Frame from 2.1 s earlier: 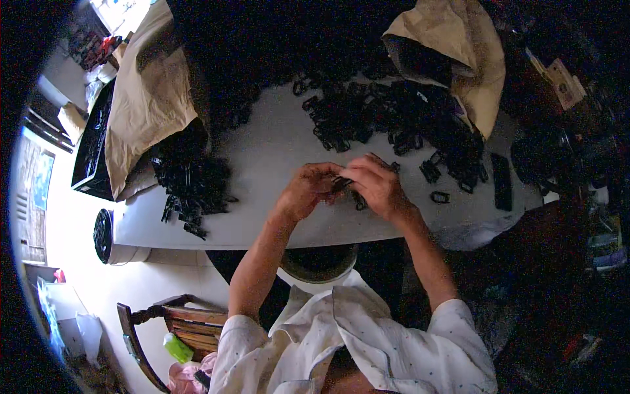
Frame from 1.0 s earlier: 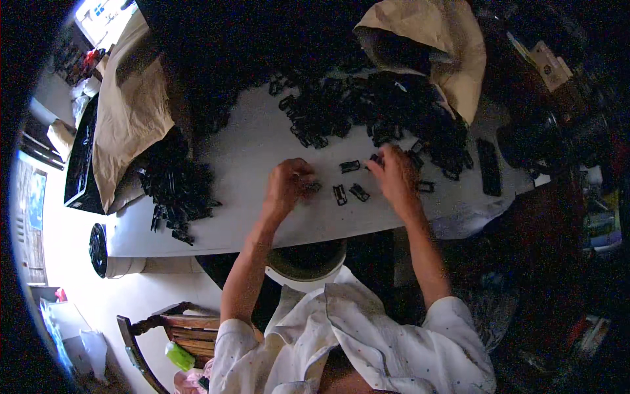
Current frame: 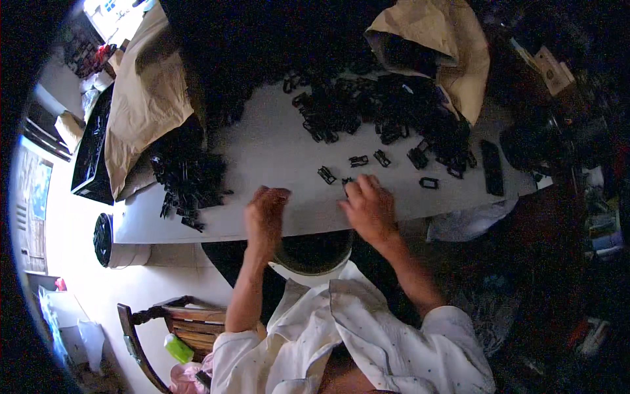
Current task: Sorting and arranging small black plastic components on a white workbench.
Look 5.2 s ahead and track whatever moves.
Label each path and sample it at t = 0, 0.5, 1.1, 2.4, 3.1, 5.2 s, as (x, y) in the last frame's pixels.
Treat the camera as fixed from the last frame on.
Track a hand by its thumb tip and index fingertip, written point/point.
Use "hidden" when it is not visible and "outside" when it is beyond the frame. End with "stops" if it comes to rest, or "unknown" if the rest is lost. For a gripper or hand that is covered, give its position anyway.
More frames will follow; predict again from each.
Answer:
black plastic clip: (348, 185) (346, 206) (345, 200) (345, 200) (340, 197) hidden
black plastic frame: (428, 183) (428, 183) (431, 185) (416, 184) (344, 195) hidden
left hand: (268, 202)/(272, 195) (333, 214)/(341, 203) (259, 191)/(259, 178) (270, 166)/(267, 155) (273, 157)/(276, 144) (309, 249)/(310, 239)
right hand: (346, 200)/(352, 192) (351, 205)/(348, 205) (435, 188)/(435, 176) (420, 187)/(423, 174) (349, 205)/(351, 192) (355, 228)/(359, 217)

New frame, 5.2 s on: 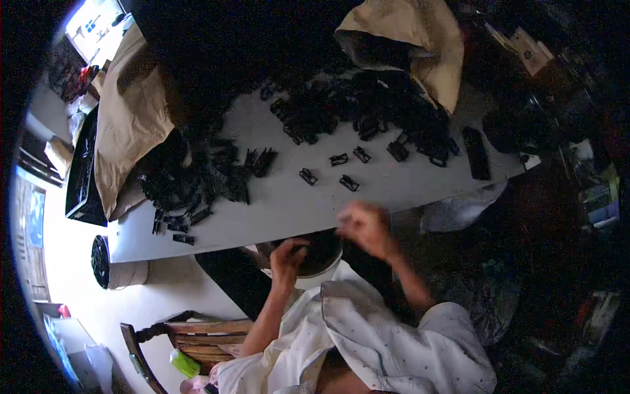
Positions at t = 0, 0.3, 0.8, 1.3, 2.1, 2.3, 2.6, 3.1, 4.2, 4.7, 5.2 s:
black plastic clip: (348, 183) (348, 183) (348, 183) (348, 183) (348, 183) (347, 181) (347, 184) (319, 206) hidden hidden hidden
black plastic frame: (397, 152) (397, 152) (392, 164) (389, 159) (354, 177) (348, 177) (347, 182) (318, 205) hidden hidden hidden
long black pronged piece: hidden hidden hidden (270, 155) (265, 159) (274, 178) (293, 196) (311, 206) (308, 244) hidden hidden
left hand: (302, 250)/(302, 241) (295, 237)/(299, 231) (254, 174)/(254, 157) (256, 166)/(257, 149) (259, 168)/(257, 157) (270, 186)/(268, 176) (290, 200)/(290, 190) (297, 205)/(308, 197) (306, 251)/(307, 244) (307, 246)/(318, 237) (273, 164)/(279, 153)
right hand: (345, 226)/(348, 215) (401, 155)/(407, 144) (407, 168)/(395, 157) (390, 168)/(390, 158) (358, 187)/(364, 171) (353, 187)/(359, 173) (353, 190)/(358, 177) (331, 211)/(326, 196) (315, 252)/(316, 237) (472, 283)/(463, 268) (421, 243)/(415, 233)

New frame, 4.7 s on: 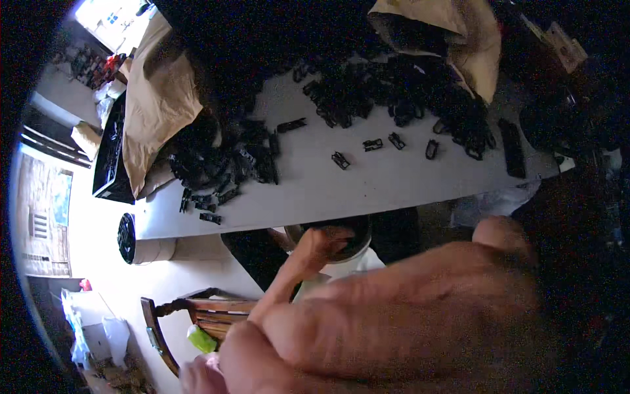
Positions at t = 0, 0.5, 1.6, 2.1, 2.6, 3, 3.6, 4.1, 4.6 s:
black plastic clip: (373, 145) (373, 145) (366, 160) (344, 158) (336, 157) hidden hidden hidden hidden
black plastic clip: (397, 141) (397, 141) (397, 141) (397, 141) (397, 141) (397, 141) (397, 141) (397, 141) (380, 145)
long black pronged piece: (291, 125) (291, 125) (316, 189) (315, 195) (312, 196) (326, 187) (337, 198) (342, 233) hidden
left hand: (331, 234)/(343, 224) (298, 148)/(304, 137) (305, 184)/(310, 180) (307, 198)/(311, 191) (298, 197)/(306, 189) (319, 191)/(318, 180) (335, 202)/(334, 188) (337, 237)/(336, 232) (333, 233)/(332, 228)
right hand: (494, 289)/(487, 273) (447, 239)/(441, 228) (371, 162)/(360, 143) (347, 165)/(352, 153) (339, 164)/(343, 156) (337, 191)/(331, 179) (349, 205)/(344, 195) (339, 239)/(340, 230) (379, 145)/(376, 141)

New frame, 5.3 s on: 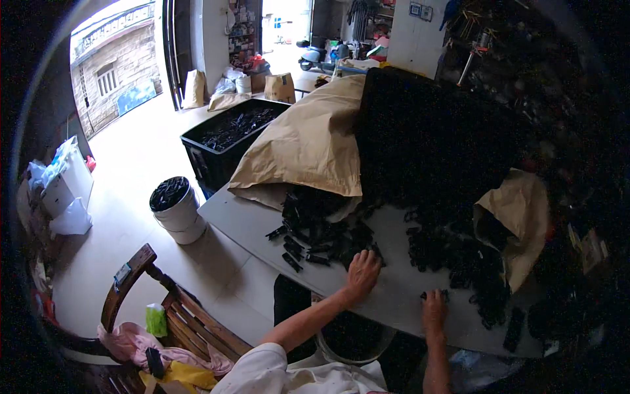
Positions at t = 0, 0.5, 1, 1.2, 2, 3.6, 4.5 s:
long black pronged piece: (378, 258) (397, 285) (390, 293) (386, 292) (371, 300) stops
black plastic frame: hidden hidden hidden hidden (472, 298) (456, 306) (437, 319)
left hand: (373, 268)/(377, 259) (396, 288)/(397, 284) (390, 297)/(392, 287) (390, 298)/(391, 293) (372, 299)/(373, 294) (376, 303)/(377, 297) (377, 304)/(378, 298)
right hand: (424, 300)/(429, 292) (414, 301)/(415, 296) (416, 305)/(424, 297) (424, 307)/(432, 299) (477, 306)/(480, 300) (455, 308)/(459, 300) (437, 324)/(445, 312)

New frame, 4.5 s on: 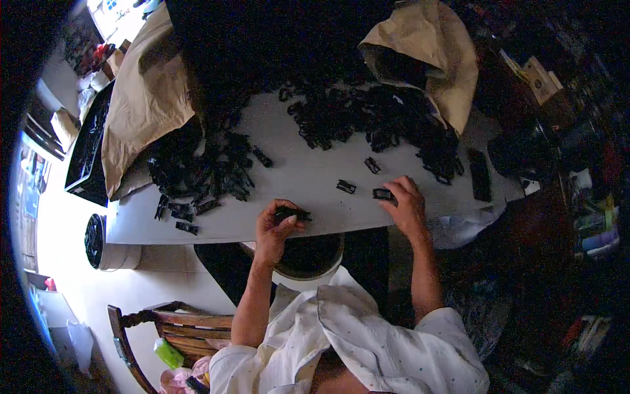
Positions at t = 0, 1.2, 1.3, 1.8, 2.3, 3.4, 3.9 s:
black plastic clip: (345, 186) (343, 183) (343, 184) (318, 211) hidden hidden hidden
long black pronged piece: (292, 214) (295, 212) (293, 213) (311, 210) (310, 220) hidden hidden
black plastic frame: (383, 195) (346, 180) (345, 181) (321, 209) hidden hidden hidden
left hand: (297, 217)/(294, 209) (298, 217)/(295, 209) (298, 217)/(295, 208) (301, 209)/(309, 205) (316, 225)/(315, 209) (294, 227)/(300, 217) (268, 179)/(270, 161)
right hand: (385, 201)/(389, 185) (347, 190)/(346, 175) (345, 191)/(346, 176) (324, 215)/(324, 201) (326, 228)/(321, 217) (432, 172)/(432, 166) (393, 151)/(393, 143)

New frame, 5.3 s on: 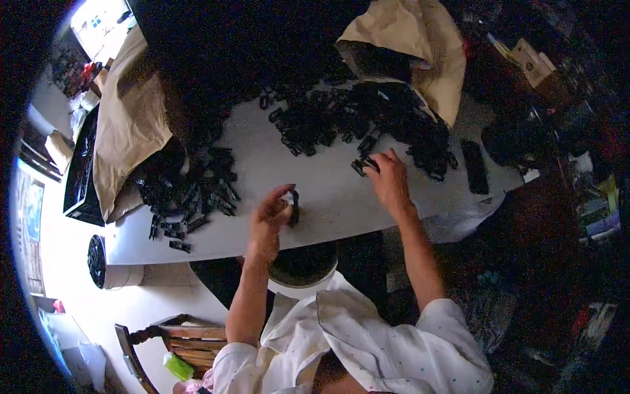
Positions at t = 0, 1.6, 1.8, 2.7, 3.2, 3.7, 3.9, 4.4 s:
black plastic clip: (358, 167) (312, 233) (315, 245) hidden hidden hidden hidden hidden
long black pronged piece: (293, 206) (303, 232) (304, 245) hidden hidden hidden hidden hidden
black plastic frame: (370, 164) (314, 231) (317, 244) hidden hidden hidden hidden hidden
black plastic clip: hidden hidden hidden hidden (291, 154) (296, 170) (299, 181) (299, 184)
black plastic clip: hidden hidden hidden hidden (337, 166) (347, 177) (347, 177) (344, 187)
black plastic clip: hidden hidden hidden hidden hidden (373, 172) (377, 182) (380, 184)
left hand: (292, 208)/(291, 189) (310, 236)/(310, 223) (311, 248)/(309, 238) (293, 192)/(297, 181) (299, 172)/(304, 158) (297, 177)/(296, 161) (302, 185)/(301, 169) (300, 190)/(296, 181)
right hand: (369, 168)/(374, 159) (321, 241)/(320, 225) (315, 255)/(321, 235) (338, 158)/(333, 149) (346, 169)/(339, 162) (369, 175)/(369, 161) (376, 182)/(379, 167) (340, 188)/(340, 173)

